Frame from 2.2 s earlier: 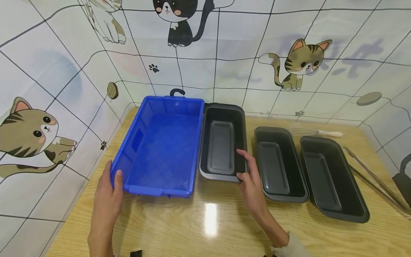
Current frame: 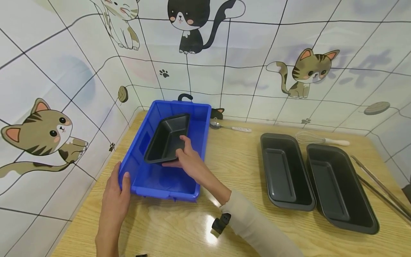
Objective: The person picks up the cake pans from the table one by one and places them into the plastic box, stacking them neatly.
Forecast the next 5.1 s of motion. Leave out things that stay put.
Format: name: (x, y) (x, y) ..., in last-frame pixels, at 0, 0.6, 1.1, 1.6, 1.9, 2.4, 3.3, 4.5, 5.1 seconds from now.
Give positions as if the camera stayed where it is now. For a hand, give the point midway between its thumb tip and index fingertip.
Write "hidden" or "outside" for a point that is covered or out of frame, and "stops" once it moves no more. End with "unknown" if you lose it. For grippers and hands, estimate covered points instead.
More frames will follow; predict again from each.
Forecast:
dark gray loaf pan: (286, 171) (286, 171) (286, 171) (286, 171) (286, 171) (286, 171) (284, 169) (276, 157) (261, 145)
right hand: (181, 144) (179, 149) (182, 141) (289, 167) (317, 196) (303, 197) (297, 191) (290, 179) (276, 166)

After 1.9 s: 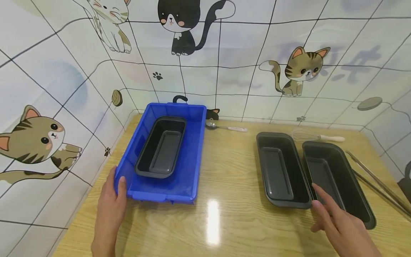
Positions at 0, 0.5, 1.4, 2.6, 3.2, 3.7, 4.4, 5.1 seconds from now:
dark gray loaf pan: (283, 169) (283, 169) (280, 168) (271, 156) (255, 145) (237, 133) (194, 129) (163, 137)
right hand: (313, 194) (299, 195) (293, 189) (286, 177) (271, 165) (254, 152) (211, 144) (179, 146)

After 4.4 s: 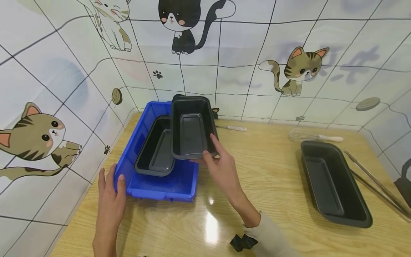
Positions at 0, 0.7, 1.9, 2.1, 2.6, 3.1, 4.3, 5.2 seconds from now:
dark gray loaf pan: (193, 128) (162, 135) (162, 143) stops
dark gray loaf pan: (335, 183) (335, 183) (335, 183) (335, 183) (335, 183) (335, 183) (334, 184) (324, 174)
right hand: (211, 142) (178, 145) (175, 156) (176, 157) (196, 158) (347, 173) (353, 196) (345, 190)

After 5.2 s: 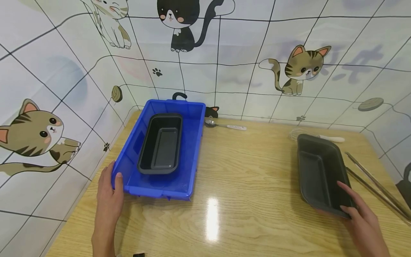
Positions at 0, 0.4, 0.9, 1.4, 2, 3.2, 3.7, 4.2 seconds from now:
dark gray loaf pan: (324, 175) (308, 166) (283, 155) (265, 143) (238, 134) (166, 136) (159, 140) (159, 141)
right hand: (345, 191) (327, 183) (300, 173) (282, 160) (255, 150) (182, 146) (171, 148) (170, 150)

